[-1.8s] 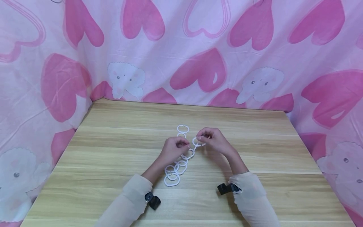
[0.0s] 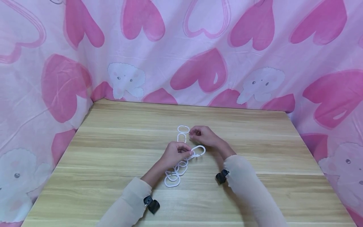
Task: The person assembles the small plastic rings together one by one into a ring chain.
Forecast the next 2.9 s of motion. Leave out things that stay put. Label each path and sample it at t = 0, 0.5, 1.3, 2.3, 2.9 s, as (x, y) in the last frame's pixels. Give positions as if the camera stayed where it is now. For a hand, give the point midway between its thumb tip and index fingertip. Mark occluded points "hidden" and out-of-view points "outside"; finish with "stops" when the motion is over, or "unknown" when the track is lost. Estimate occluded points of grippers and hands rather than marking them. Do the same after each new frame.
white plastic ring: (181, 138) (181, 138) (192, 134) (198, 134) (194, 135)
white plastic ring: (183, 129) (183, 129) (193, 126) (197, 129) (195, 132)
right hand: (190, 137) (186, 135) (194, 134) (196, 136) (198, 137)

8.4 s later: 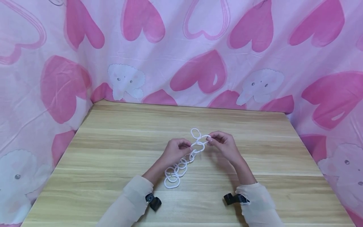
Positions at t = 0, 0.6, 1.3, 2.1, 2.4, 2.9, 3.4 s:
white plastic ring: (204, 140) (202, 141) (202, 143) (204, 147) stops
right hand: (209, 139) (208, 142) (213, 136) (201, 134) (199, 133) (196, 133) (195, 135)

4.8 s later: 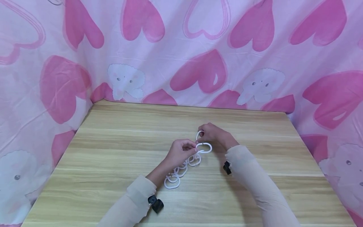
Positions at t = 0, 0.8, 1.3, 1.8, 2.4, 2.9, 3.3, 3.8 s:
right hand: (199, 141) (204, 133) (205, 130) (205, 129) (205, 131) (204, 131) (203, 134) (207, 135)

